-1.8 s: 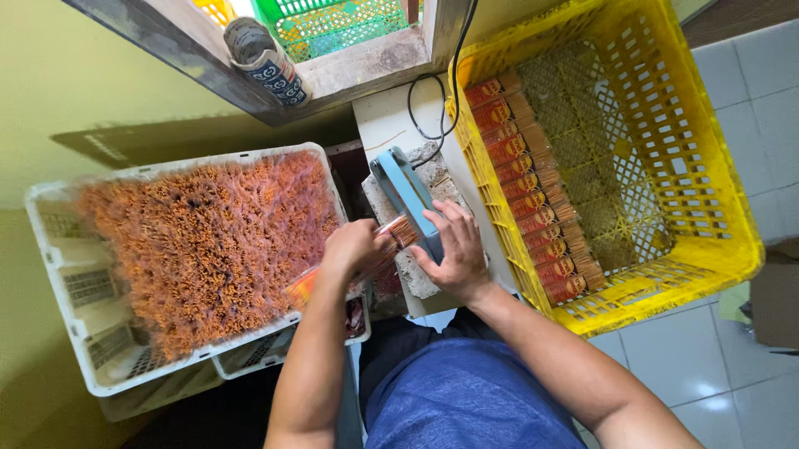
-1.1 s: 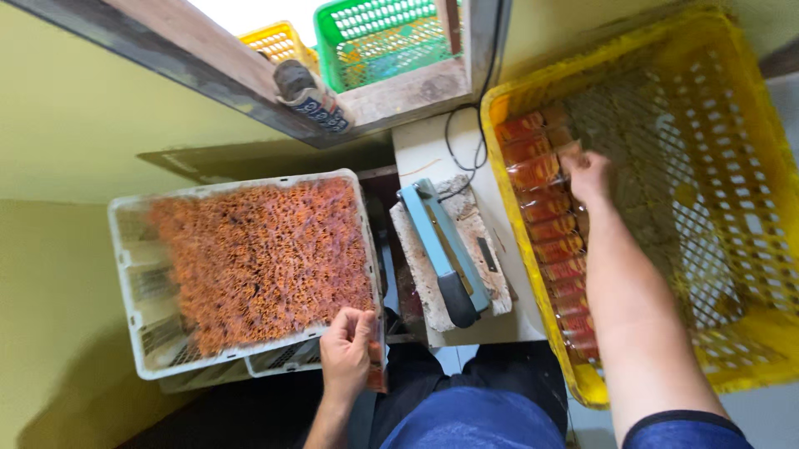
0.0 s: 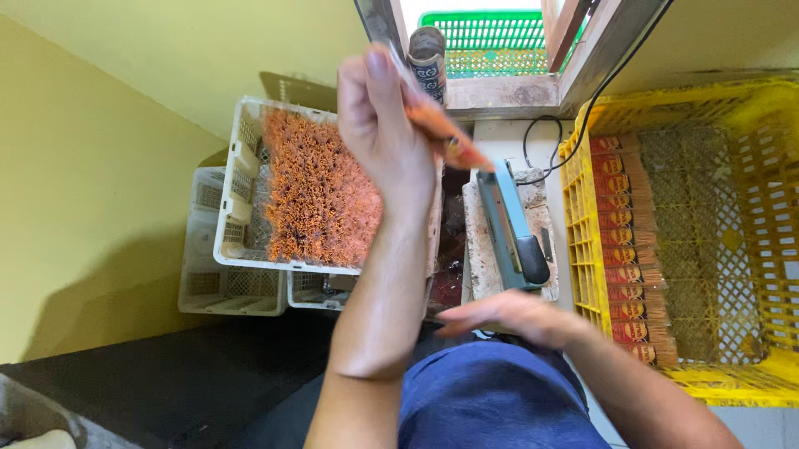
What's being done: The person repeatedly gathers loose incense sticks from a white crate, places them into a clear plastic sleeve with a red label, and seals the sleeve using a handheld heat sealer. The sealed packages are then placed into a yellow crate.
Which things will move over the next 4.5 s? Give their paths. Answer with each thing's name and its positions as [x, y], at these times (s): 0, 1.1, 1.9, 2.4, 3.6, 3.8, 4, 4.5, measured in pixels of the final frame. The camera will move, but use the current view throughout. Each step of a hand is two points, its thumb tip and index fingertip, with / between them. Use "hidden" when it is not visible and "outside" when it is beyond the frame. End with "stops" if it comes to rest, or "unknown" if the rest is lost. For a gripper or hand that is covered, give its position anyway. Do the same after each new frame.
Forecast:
red-labelled incense packet: [443, 131] [237, 294] [178, 261] [163, 260] [261, 321] [301, 306] [366, 264] [481, 249]
maroon striped cloth: [447, 287] [380, 281] [336, 277] [342, 339] [398, 282] [389, 293] [383, 298] [383, 298]
left hand: [372, 67]/[402, 90] [143, 287]/[173, 285] [37, 320]/[91, 289] [69, 258]/[106, 251] [212, 297]/[228, 304] [258, 277]/[274, 285] [325, 243]/[332, 247] [488, 238]/[476, 221]
right hand: [509, 308]/[456, 318] [408, 289]/[404, 287] [353, 297]/[342, 297] [370, 353]/[350, 347] [421, 301]/[390, 282] [407, 296]/[392, 270] [383, 285]/[370, 255] [487, 261]/[478, 237]

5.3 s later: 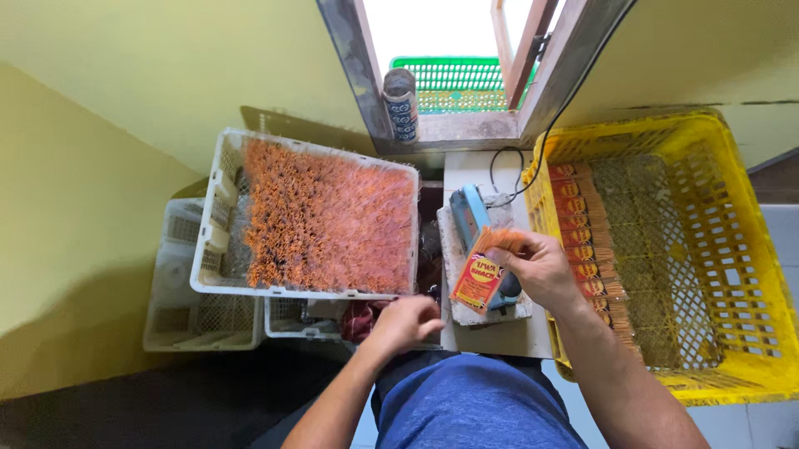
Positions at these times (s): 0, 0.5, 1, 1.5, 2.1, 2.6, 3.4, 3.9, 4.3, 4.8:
red-labelled incense packet: [483, 271] [446, 282] [468, 285] [515, 307] [523, 353] [473, 270] [464, 268] [456, 261] stops
maroon striped cloth: [362, 321] [380, 326] [370, 313] stops
blue heat sealer: [476, 227] [476, 227] [476, 227] [476, 227] [476, 227] [476, 227] [476, 231] [475, 235] [478, 241] [482, 246]
left hand: [442, 327]/[434, 317] [391, 316]/[380, 305] [470, 293]/[472, 282] [522, 309]/[526, 299] [512, 356]/[507, 347] [463, 267]/[443, 259] [458, 268]/[435, 256] [315, 239]/[315, 235] [253, 237]/[253, 221] [239, 202]/[228, 207]
right hand: [491, 252]/[486, 240] [457, 264]/[451, 255] [488, 266]/[482, 251] [535, 250]/[531, 267] [560, 314]/[562, 335] [513, 253]/[509, 252] [476, 272]/[502, 233] [480, 271]/[496, 234] [483, 272]/[498, 237] [481, 276]/[497, 240]

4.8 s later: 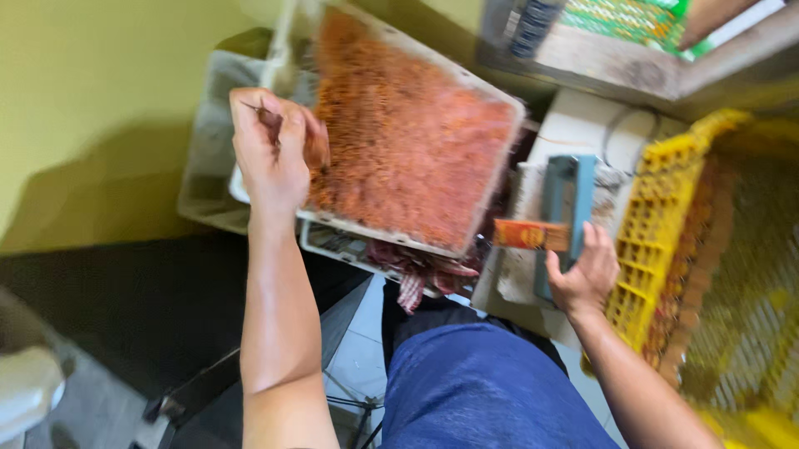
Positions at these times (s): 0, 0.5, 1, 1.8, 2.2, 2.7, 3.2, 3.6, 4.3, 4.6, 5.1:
red-labelled incense packet: [531, 236] [541, 241] [528, 238] [653, 282] [767, 223] [692, 180] hidden hidden hidden hidden hidden
red-labelled incense packet: [317, 147] [467, 225] [455, 225] [560, 251] [556, 264] [552, 278] [672, 292] [601, 311] [598, 310] [602, 312] [604, 351]
blue heat sealer: [568, 224] [573, 212] [584, 212] [589, 225] stops
left hand: [293, 115]/[278, 119] [538, 243]/[531, 226] [531, 246]/[523, 229] [664, 297]/[649, 273] [692, 226]/[678, 207] [563, 220]/[548, 226] [691, 260]/[678, 229] [610, 315]/[604, 298] [595, 325]/[598, 307] [601, 319]/[603, 306] [626, 364]/[625, 345]
right hand: [549, 254]/[589, 223] [551, 259]/[590, 229] [551, 257]/[596, 227] [759, 296]/[787, 283] outside [709, 189]/[751, 178] [636, 293]/[633, 267] [603, 325]/[597, 293] [612, 304]/[613, 283] [680, 303]/[666, 272] [648, 294]/[634, 314]

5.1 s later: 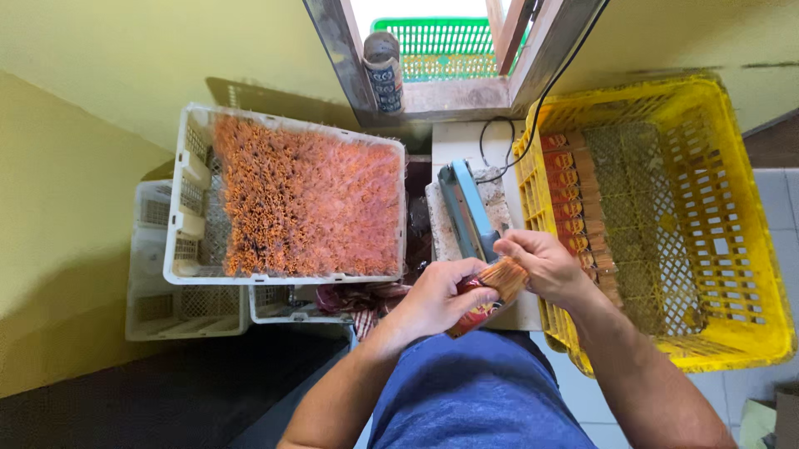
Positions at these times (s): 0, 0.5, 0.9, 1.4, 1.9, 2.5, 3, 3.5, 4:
red-labelled incense packet: [484, 297] [502, 322] [479, 275] [463, 250] [452, 248] [448, 245] [448, 245] [448, 245] [462, 256]
left hand: [494, 296]/[492, 283] [499, 325]/[497, 312] [465, 277]/[452, 268] [451, 252]/[425, 235] [447, 251]/[421, 231] [344, 242]/[340, 237] [247, 269]/[242, 266] [307, 220]/[292, 218] [461, 259]/[451, 249]
right hand: [503, 241]/[504, 262] [544, 278]/[543, 295] [512, 252]/[511, 254] [500, 226]/[498, 224] [465, 261]/[491, 219] [482, 257]/[490, 229] [481, 253]/[492, 228] [480, 260]/[495, 227] [483, 266]/[492, 237]

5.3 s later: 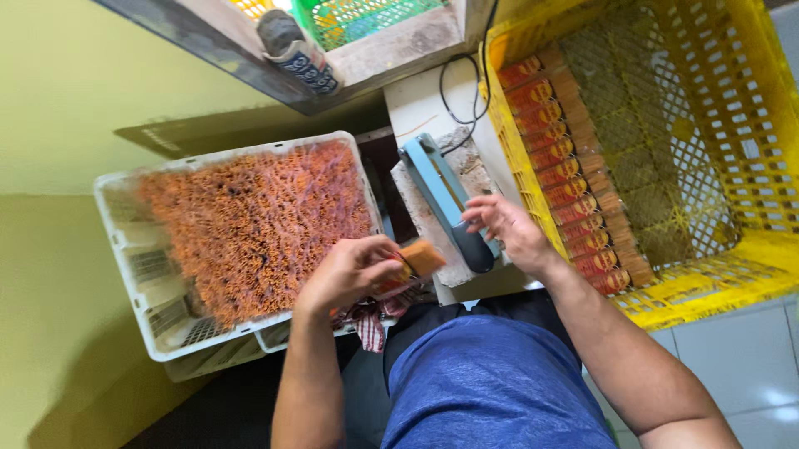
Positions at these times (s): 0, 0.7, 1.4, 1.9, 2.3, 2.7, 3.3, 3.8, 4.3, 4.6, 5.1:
red-labelled incense packet: [407, 266] [427, 306] [412, 336] [408, 324] [399, 327] [396, 320] [498, 319] [455, 242] [441, 243] [438, 244] [434, 242]
red-labelled incense packet: hidden [301, 346] [294, 371] [297, 370] [299, 369] [301, 367] [385, 350] hidden hidden hidden hidden
left hand: [399, 266]/[403, 259] [418, 310]/[413, 295] [403, 338]/[396, 320] [400, 329]/[393, 312] [395, 324]/[388, 308] [403, 332]/[393, 305] [469, 337]/[466, 318] [432, 251]/[417, 247] [426, 250]/[412, 246] stops
right hand: [485, 213]/[468, 203] [469, 282]/[458, 224] [465, 271]/[444, 211] [430, 279]/[414, 247] [451, 312]/[429, 234] [434, 284]/[412, 235] [544, 292]/[546, 269] [493, 212]/[495, 191] [469, 239]/[491, 190] [455, 251]/[483, 198] [466, 246]/[479, 204]

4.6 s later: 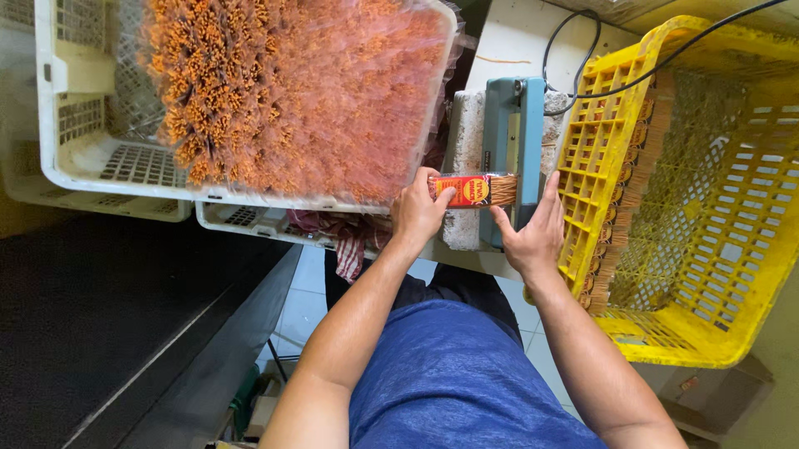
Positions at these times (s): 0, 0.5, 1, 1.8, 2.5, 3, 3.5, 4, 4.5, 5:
red-labelled incense packet: [473, 191] [469, 187] [469, 187] [468, 188] [467, 183] [468, 186] [467, 187] [450, 196] [503, 291] [505, 283]
red-labelled incense packet: hidden hidden hidden hidden [403, 250] [394, 255] [399, 251] [380, 262] [401, 336] [406, 345]
blue heat sealer: [514, 161] [515, 143] [515, 145] [515, 146] [528, 164] [570, 223] stops
left hand: [451, 190]/[435, 175] [449, 188]/[433, 172] [450, 186]/[433, 171] [449, 187]/[433, 171] [446, 183]/[429, 167] [442, 184]/[432, 190] [441, 184]/[434, 185] [419, 196]/[416, 189] [443, 272]/[445, 262] [447, 280]/[447, 268]
right hand: [492, 209]/[561, 171] [502, 209]/[551, 174] [504, 207]/[546, 174] [504, 207]/[542, 174] [507, 201]/[555, 172] [603, 227]/[633, 205] [533, 202]/[529, 185] [557, 213]/[566, 196] [615, 314]/[623, 235] [662, 330]/[705, 289]

